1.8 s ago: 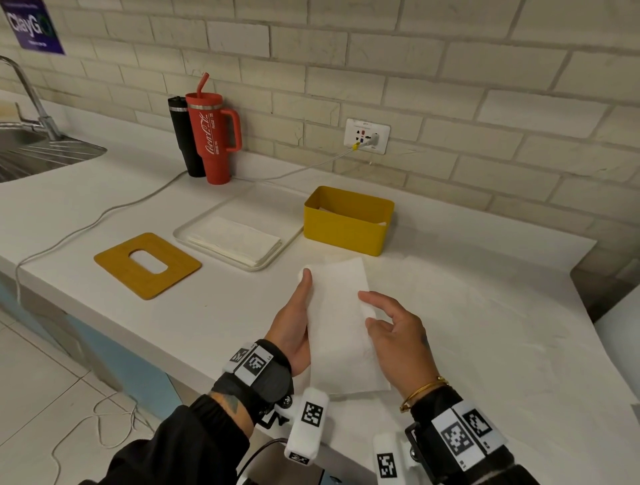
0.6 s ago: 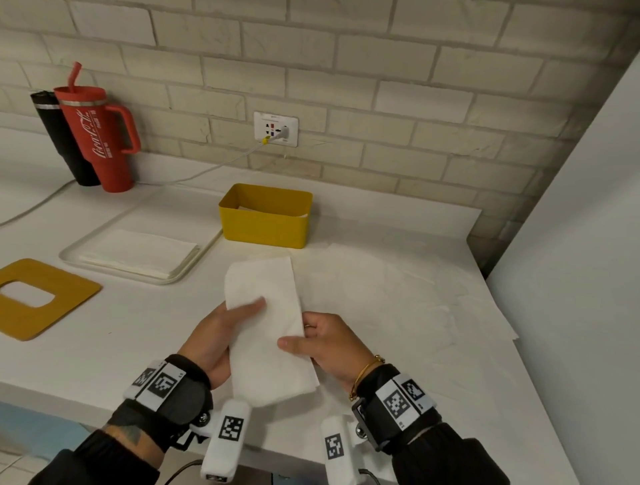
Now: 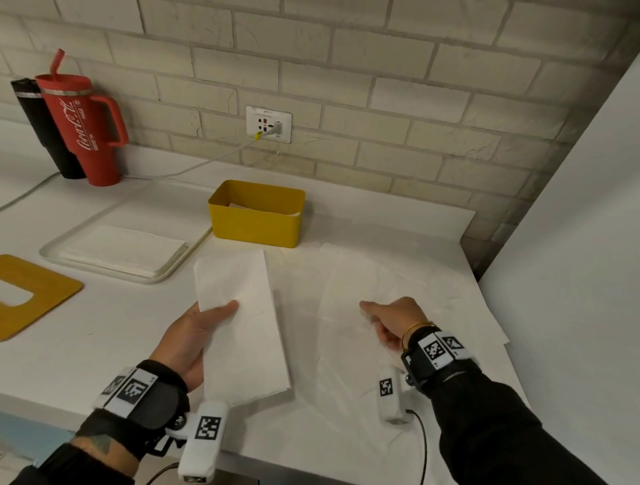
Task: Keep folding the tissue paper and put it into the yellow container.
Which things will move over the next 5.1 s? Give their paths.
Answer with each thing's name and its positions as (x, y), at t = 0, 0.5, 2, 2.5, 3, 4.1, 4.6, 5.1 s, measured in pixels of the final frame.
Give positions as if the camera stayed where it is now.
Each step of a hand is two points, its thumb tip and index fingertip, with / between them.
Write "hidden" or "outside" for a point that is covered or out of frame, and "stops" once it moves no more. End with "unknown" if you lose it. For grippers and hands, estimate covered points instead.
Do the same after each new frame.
stack of folded white tissues: (240, 327) (247, 330) (255, 329) (263, 327) (265, 324) (229, 340) (176, 284) (168, 277)
white tissue sheet: (358, 315) (361, 307) (337, 281) (264, 326) hidden hidden hidden hidden
left hand: (237, 306)/(244, 291) (243, 307)/(251, 294) (244, 302)/(255, 293) (232, 281)/(266, 288) (240, 283)/(266, 291) (205, 282)/(221, 273) (152, 293)/(163, 265) (138, 298)/(147, 288)
right hand: (360, 307)/(371, 321) (398, 328)/(415, 324) (340, 261)/(341, 246) (281, 294)/(274, 305) (278, 296)/(274, 311) (239, 341)/(233, 328) (192, 275)/(175, 267) (178, 287)/(168, 284)

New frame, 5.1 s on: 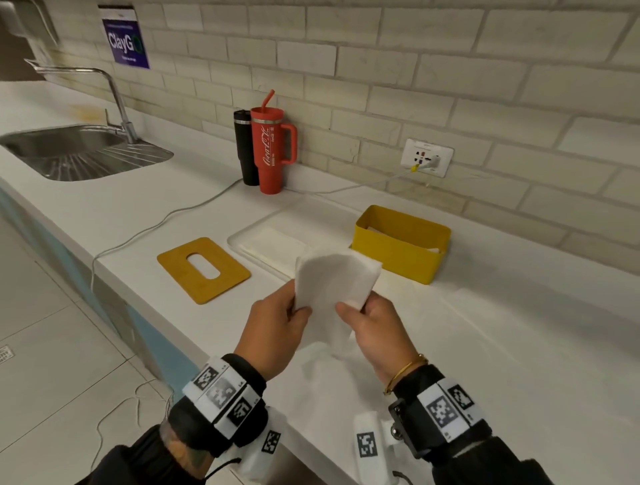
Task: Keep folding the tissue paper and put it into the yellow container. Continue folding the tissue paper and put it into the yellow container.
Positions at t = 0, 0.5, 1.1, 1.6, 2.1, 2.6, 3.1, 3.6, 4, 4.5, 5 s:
stack of folded white tissues: (331, 292) (354, 259) (403, 232) (396, 241) (385, 228) (396, 237) stops
white tissue sheet: hidden hidden hidden hidden hidden hidden (425, 389) (425, 389) (410, 383) (411, 398) (423, 390)
left hand: (307, 305)/(316, 298) (353, 214)/(344, 218) (375, 210)/(378, 196) (373, 219)/(377, 218) (365, 219)/(361, 225) (364, 209)/(359, 211) (379, 346)/(385, 339) (384, 377)/(389, 377) (383, 377)/(379, 379) (358, 397)/(389, 354) (349, 413)/(374, 365)
right hand: (337, 303)/(331, 299) (367, 282)/(363, 263) (437, 226)/(441, 221) (437, 245)/(432, 247) (371, 216)/(380, 247) (396, 216)/(398, 226) (463, 372)/(466, 373) (466, 435)/(470, 427) (419, 413)/(458, 366) (440, 401)/(430, 382) (463, 378)/(466, 396)

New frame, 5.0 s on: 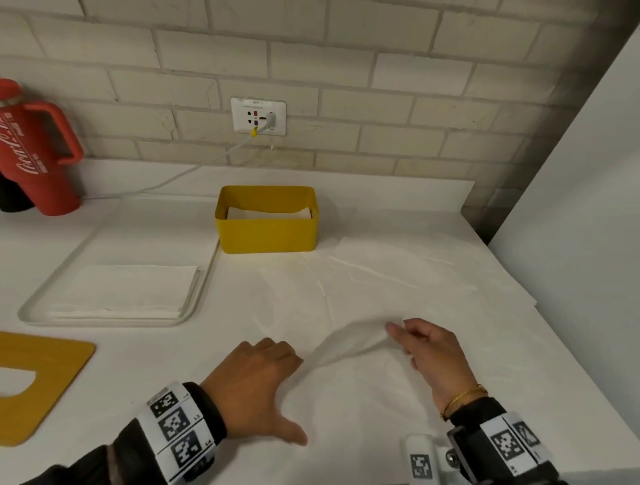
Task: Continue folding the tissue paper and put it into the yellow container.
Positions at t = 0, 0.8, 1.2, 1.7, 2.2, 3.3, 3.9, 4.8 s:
white tissue sheet: (345, 342) (335, 316) (333, 324) (320, 304) (329, 300) (335, 282) (320, 294) (315, 277)
left hand: (310, 430)/(307, 361) (294, 334)/(290, 294) (306, 342)/(310, 320) (307, 294)/(305, 291) (299, 264)/(298, 263) (303, 238)/(306, 244) (338, 246)/(332, 224) (308, 208)/(303, 201)
right hand: (385, 327)/(395, 342) (381, 301)/(391, 287) (365, 334)/(359, 317) (327, 305)/(332, 310) (338, 276)/(338, 282) (357, 225)/(343, 232) (323, 264)/(330, 275) (324, 253)/(317, 249)

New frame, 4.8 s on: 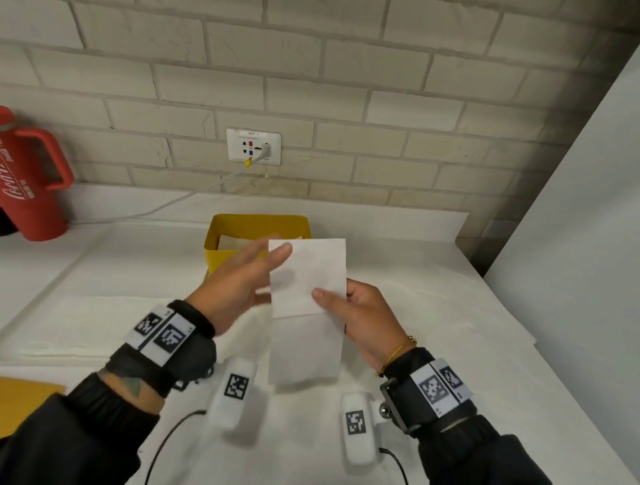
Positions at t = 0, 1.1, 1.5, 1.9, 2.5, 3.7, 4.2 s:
white tissue sheet: (307, 310) (249, 319) (266, 339) (268, 363) (260, 385) (274, 323) (283, 276)
white tissue sheet: hidden (357, 312) (374, 317) (374, 343) (299, 347) (307, 334) (311, 344)
left hand: (298, 250)/(295, 238) (225, 283)/(234, 277) (246, 300)/(262, 299) (248, 323)/(263, 321) (255, 319)/(272, 316) (285, 304)/(296, 307) (303, 307)/(297, 310)
right hand: (315, 292)/(309, 287) (375, 288)/(374, 298) (387, 300)/(381, 287) (368, 342)/(385, 352) (318, 320)/(313, 309) (324, 296)/(329, 274) (309, 302)/(312, 292)

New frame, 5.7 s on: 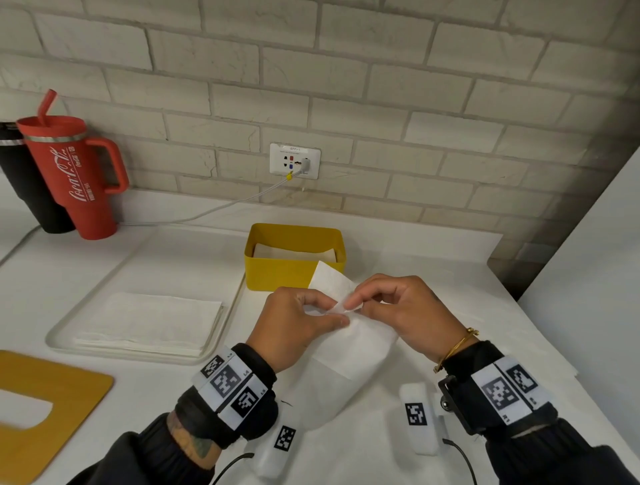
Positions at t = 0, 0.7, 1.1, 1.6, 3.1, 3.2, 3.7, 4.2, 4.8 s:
white tissue sheet: (328, 280) (332, 282) (332, 287) (329, 284) (342, 262) (339, 256) (332, 252) (368, 232) (362, 224)
white tissue sheet: (345, 358) (351, 359) (351, 361) (351, 354) (351, 336) (346, 332) (346, 318) (352, 324) (341, 315)
left hand: (346, 317)/(339, 312) (351, 321)/(342, 315) (352, 324)/(345, 319) (346, 313)/(344, 317) (359, 286)/(356, 287) (351, 280)/(350, 284) (339, 273)/(336, 277) (371, 268)/(357, 270) (361, 250)/(354, 253)
right hand: (357, 307)/(349, 308) (358, 311)/(362, 305) (355, 313)/(357, 308) (366, 309)/(365, 296) (363, 291)/(365, 287) (365, 296)/(367, 279) (387, 278)/(380, 284) (377, 277)/(371, 280) (369, 361)/(371, 361)

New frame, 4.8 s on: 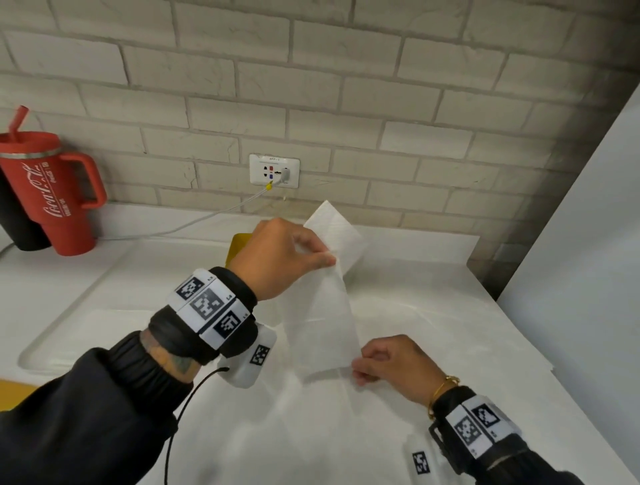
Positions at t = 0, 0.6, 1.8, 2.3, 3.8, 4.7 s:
white tissue sheet: (336, 232) (295, 307) (328, 309) (326, 304) (339, 342) (329, 342)
white tissue sheet: (320, 322) (370, 318) (330, 309) (326, 304) hidden hidden
white tissue sheet: hidden hidden hidden hidden (406, 317) (369, 315)
left hand: (336, 257)/(329, 260) (286, 284)/(258, 241) (305, 273)/(319, 269) (317, 271)/(327, 267) (335, 329)/(329, 316) (325, 302)/(334, 300)
right hand: (350, 366)/(352, 366) (384, 297)/(382, 295) (345, 273)/(344, 278) (333, 305)/(326, 297) (413, 312)/(409, 294) (378, 295)/(371, 283)

